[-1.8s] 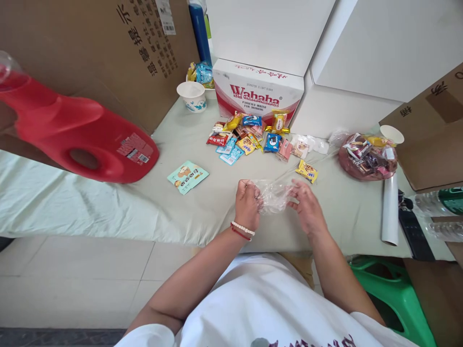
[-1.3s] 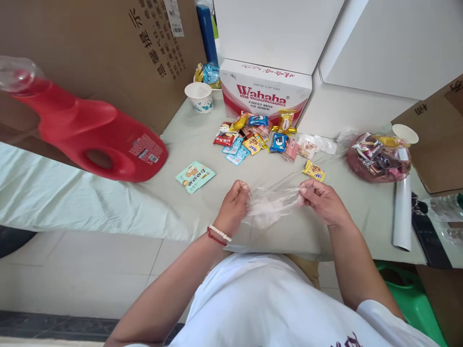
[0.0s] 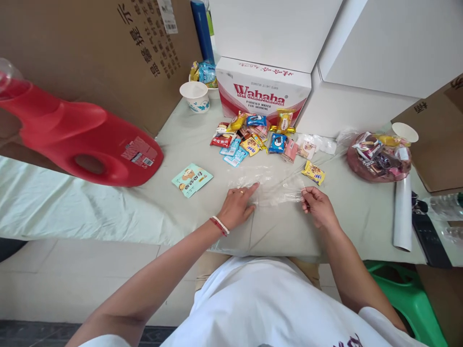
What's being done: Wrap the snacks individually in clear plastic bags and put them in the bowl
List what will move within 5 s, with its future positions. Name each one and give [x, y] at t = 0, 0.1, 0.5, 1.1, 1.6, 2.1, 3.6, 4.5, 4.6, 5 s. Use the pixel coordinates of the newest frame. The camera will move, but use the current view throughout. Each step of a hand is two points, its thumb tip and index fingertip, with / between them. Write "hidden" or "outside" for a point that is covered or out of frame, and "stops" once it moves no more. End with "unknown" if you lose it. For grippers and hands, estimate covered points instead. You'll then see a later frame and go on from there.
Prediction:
clear plastic bag: [273, 190] [274, 191] [276, 197] [279, 197] [275, 201] [258, 202] [269, 216] [266, 200] [266, 203] [267, 205]
red and white snack packet: [222, 140] [222, 140] [222, 140] [222, 140] [222, 140] [220, 140] [266, 206] stops
left hand: [254, 206]/[260, 189] [251, 204]/[258, 196] [239, 227]/[249, 227] [253, 211]/[252, 201] [237, 221]/[253, 207] [243, 219]/[238, 228] [237, 239]/[246, 229] [245, 197]/[230, 182] [244, 196]/[232, 184] [236, 201]/[236, 201]
right hand: [299, 191]/[301, 194] [301, 193]/[303, 196] [309, 195]/[310, 198] [321, 193]/[319, 188] [303, 234]/[296, 235] [229, 148]/[227, 142] [294, 245]/[285, 233] [257, 178]/[256, 177] [258, 188]/[255, 190] [264, 219]/[254, 217]

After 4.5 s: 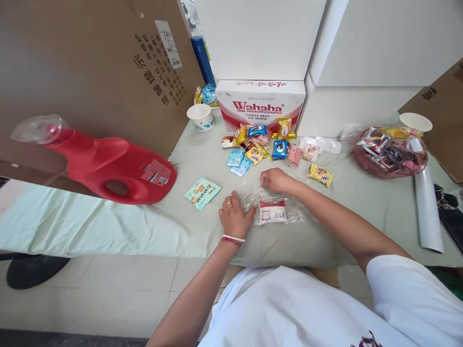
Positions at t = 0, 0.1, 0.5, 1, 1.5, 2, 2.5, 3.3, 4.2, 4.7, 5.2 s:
clear plastic bag: [273, 206] [274, 210] [275, 212] [286, 211] [274, 206] [361, 174] [396, 141] hidden hidden hidden hidden
red and white snack packet: [273, 211] [273, 211] [270, 212] [279, 211] [274, 206] [362, 174] [397, 140] [407, 143] stops
clear plastic bag: [330, 146] [330, 146] [330, 146] [330, 146] [330, 146] [330, 146] [330, 146] [325, 149] [289, 206] [306, 209] [284, 228]
left hand: [253, 206]/[237, 192] [252, 205]/[239, 194] [244, 210]/[244, 210] [274, 209]/[278, 210] [274, 209]/[272, 206] [282, 222]/[278, 209] [235, 228]/[232, 223] [219, 232]/[220, 230] [270, 215]/[264, 221] [297, 235]/[290, 207] [265, 241]/[265, 249]
right hand: [262, 186]/[262, 185] [264, 196]/[261, 198] [273, 226]/[264, 225] [299, 207]/[304, 197] [282, 213]/[272, 204] [378, 173]/[375, 164] [414, 137]/[411, 139] [322, 151]/[328, 154] [314, 208]/[316, 212] [324, 207]/[321, 211] [308, 191]/[308, 195]

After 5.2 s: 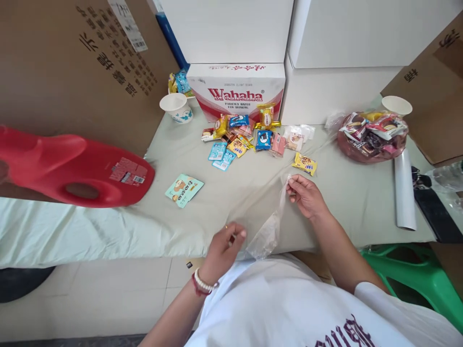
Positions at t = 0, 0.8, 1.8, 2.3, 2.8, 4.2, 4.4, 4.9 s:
clear plastic bag: [266, 220] [265, 211] [269, 210] [261, 205] [261, 211] [265, 222] stops
left hand: [247, 233]/[248, 241] [262, 193]/[258, 201] [255, 202]/[249, 206] [260, 197]/[269, 197] [223, 199]/[218, 202] [269, 198]/[267, 202] [263, 194]/[262, 202] [262, 199]/[266, 204]
right hand: [288, 181]/[290, 185] [274, 195]/[275, 195] [285, 186]/[288, 190] [273, 190]/[276, 194] [276, 189]/[279, 190] [270, 197]/[270, 200] [266, 201]/[266, 203] [265, 199]/[265, 199]

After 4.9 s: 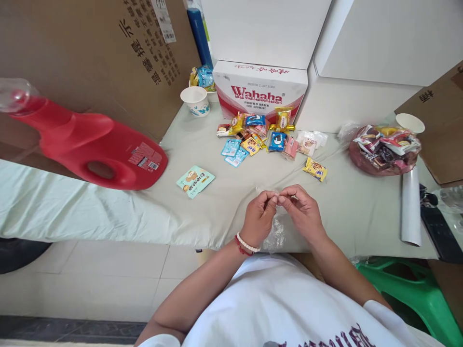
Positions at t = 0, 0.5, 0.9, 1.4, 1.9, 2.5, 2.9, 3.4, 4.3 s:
clear plastic bag: [276, 224] [280, 208] [271, 205] [279, 196] [271, 208] stops
blue snack packet: [278, 142] [278, 142] [278, 142] [278, 142] [272, 137] [279, 151] [275, 123] [253, 117] [271, 205]
blue snack packet: [255, 120] [255, 120] [255, 120] [255, 120] [255, 120] [255, 120] [255, 120] [253, 121] [268, 208]
left hand: [277, 197]/[279, 202] [258, 192]/[255, 196] [224, 175]/[222, 172] [242, 208]/[239, 218] [245, 212]/[256, 201] [243, 216]/[249, 202] [245, 214]/[249, 201] [245, 218]/[248, 202] [238, 226]/[254, 214]
right hand: [282, 198]/[280, 198] [307, 180]/[308, 185] [300, 165]/[302, 166] [305, 164]/[302, 165] [268, 139]/[279, 137] [286, 160]/[281, 149] [273, 124]/[276, 126] [257, 128]/[257, 115] [279, 218]/[268, 193]

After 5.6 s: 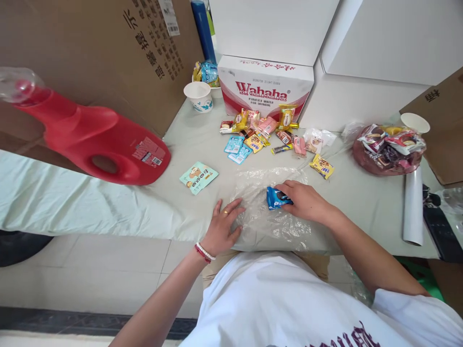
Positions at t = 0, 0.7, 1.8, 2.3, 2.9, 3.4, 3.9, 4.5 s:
clear plastic bag: [273, 207] [273, 207] [265, 194] [265, 194] [261, 202] [270, 204] [278, 200] [265, 201]
blue snack packet: [279, 197] [282, 194] [268, 204] [269, 204] [264, 205] [263, 204] [271, 199] [262, 202]
blue snack packet: [275, 200] [279, 196] [266, 206] [267, 206] [263, 207] [261, 206] [270, 200] [262, 203]
left hand: [238, 227]/[245, 212] [229, 230]/[238, 223] [229, 199]/[226, 201] [258, 222]/[272, 215] [254, 212]/[266, 212] [247, 194]/[243, 189] [272, 201]/[279, 207] [265, 202]/[262, 191]
right hand: [283, 206]/[273, 192] [286, 205]/[280, 192] [292, 196]/[294, 203] [265, 178]/[265, 167] [272, 213]/[258, 208] [271, 215]/[258, 214] [278, 216]/[266, 211] [271, 204]/[262, 200]

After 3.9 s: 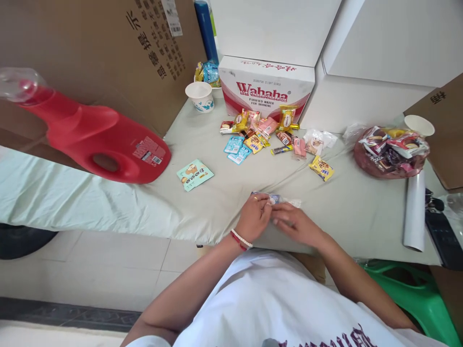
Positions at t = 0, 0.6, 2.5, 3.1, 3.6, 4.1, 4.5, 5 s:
clear plastic bag: [276, 201] [263, 202] [396, 157] [400, 152] [396, 154] [392, 156] stops
blue snack packet: [269, 200] [260, 202] [396, 157] [400, 152] [396, 154] [392, 156] stops
blue snack packet: [268, 200] [260, 203] [394, 158] [399, 153] [395, 156] [391, 158] stops
white paper bowl with blue pattern: [200, 96] [200, 96] [200, 96] [200, 96] [200, 96] [199, 100] [261, 188] [262, 189]
crumpled clear plastic wad: hidden hidden hidden hidden hidden hidden [258, 184] [261, 197]
left hand: [270, 202]/[277, 208] [263, 203]/[261, 191] [248, 217]/[250, 208] [245, 216]/[248, 210] [220, 151]/[226, 151] [202, 99]/[204, 103] [251, 208]/[266, 202] [246, 209]/[259, 202]
right hand: [275, 218]/[264, 212] [269, 206]/[261, 201] [398, 163]/[401, 161] [389, 162]/[387, 160] unknown

